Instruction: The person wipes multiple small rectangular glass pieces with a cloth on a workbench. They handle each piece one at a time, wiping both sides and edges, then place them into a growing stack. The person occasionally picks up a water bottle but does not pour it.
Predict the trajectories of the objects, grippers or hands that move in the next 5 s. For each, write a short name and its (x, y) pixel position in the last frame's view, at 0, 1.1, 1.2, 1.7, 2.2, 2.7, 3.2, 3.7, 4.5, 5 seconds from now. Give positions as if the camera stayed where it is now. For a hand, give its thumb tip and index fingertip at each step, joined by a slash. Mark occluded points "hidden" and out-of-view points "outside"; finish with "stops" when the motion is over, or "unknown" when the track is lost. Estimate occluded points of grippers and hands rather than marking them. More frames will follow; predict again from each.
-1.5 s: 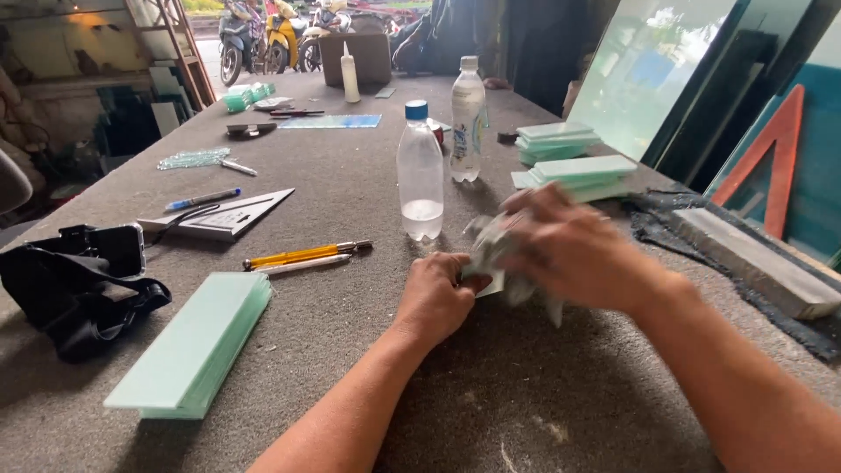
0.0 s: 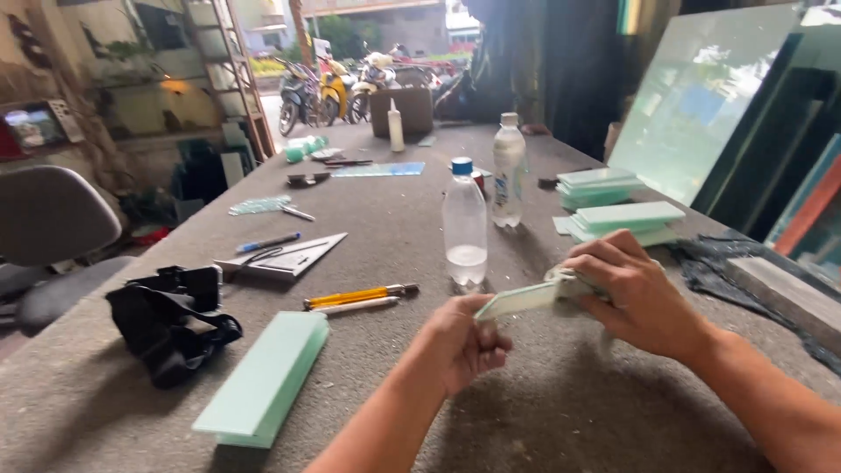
small rectangular frosted glass piece: (528, 298) (531, 327) (531, 324) (516, 321) (518, 325) (540, 322) (548, 323) (559, 334) (551, 300) (544, 329)
crumpled grey cloth: (576, 282) (576, 313) (569, 317) (545, 326) (553, 337) (536, 369) (598, 291) (611, 298) (671, 283) (588, 299)
left hand: (489, 302)/(502, 312) (494, 318)/(495, 322) (496, 315)/(495, 320) (489, 307)/(492, 314) (441, 284)/(491, 316) (485, 278)/(503, 302) (523, 314)/(512, 301) (538, 332)/(538, 310) (577, 333)/(533, 289) (512, 280)/(565, 305)
right hand: (568, 298)/(557, 274) (576, 297)/(566, 301) (566, 301)/(554, 299) (540, 313)/(532, 297) (546, 315)/(529, 309) (542, 381)/(510, 362) (601, 270)/(589, 252) (579, 294)/(591, 295) (681, 232)/(657, 248) (609, 256)/(584, 258)

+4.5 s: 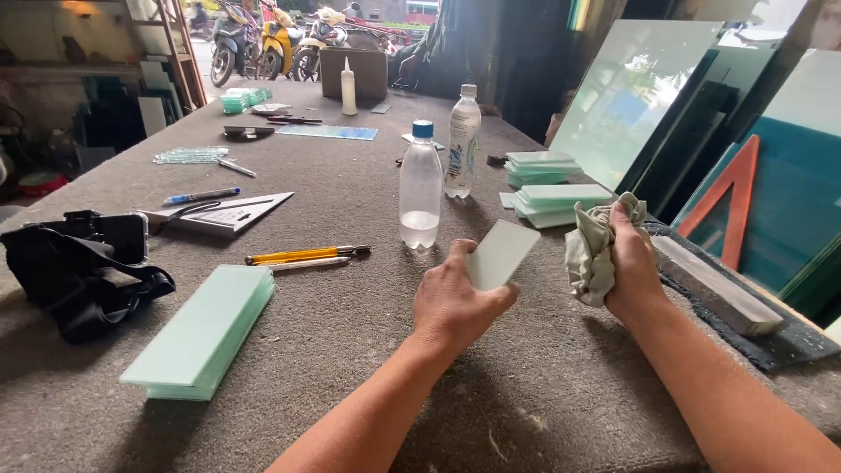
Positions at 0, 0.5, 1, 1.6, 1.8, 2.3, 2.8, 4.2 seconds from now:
small rectangular frosted glass piece: (493, 261) (484, 288) (478, 268) (504, 302) (489, 293) (469, 281) (475, 307) (439, 295)
crumpled grey cloth: (594, 251) (526, 261) (563, 248) (549, 276) (550, 262) (514, 265) (464, 281) (471, 319)
left hand: (514, 291)/(478, 251) (460, 240)/(505, 267) (523, 280)/(465, 248) (514, 282)/(520, 281) (476, 273)/(482, 278) (432, 246)/(451, 261) (419, 244)/(473, 270) (427, 243)/(472, 260)
right hand: (607, 206)/(586, 220) (548, 221)/(525, 224) (568, 213)/(579, 208) (522, 225)/(523, 258) (546, 215)/(535, 229) (514, 237)/(520, 216) (467, 296)/(457, 297) (458, 318)/(460, 305)

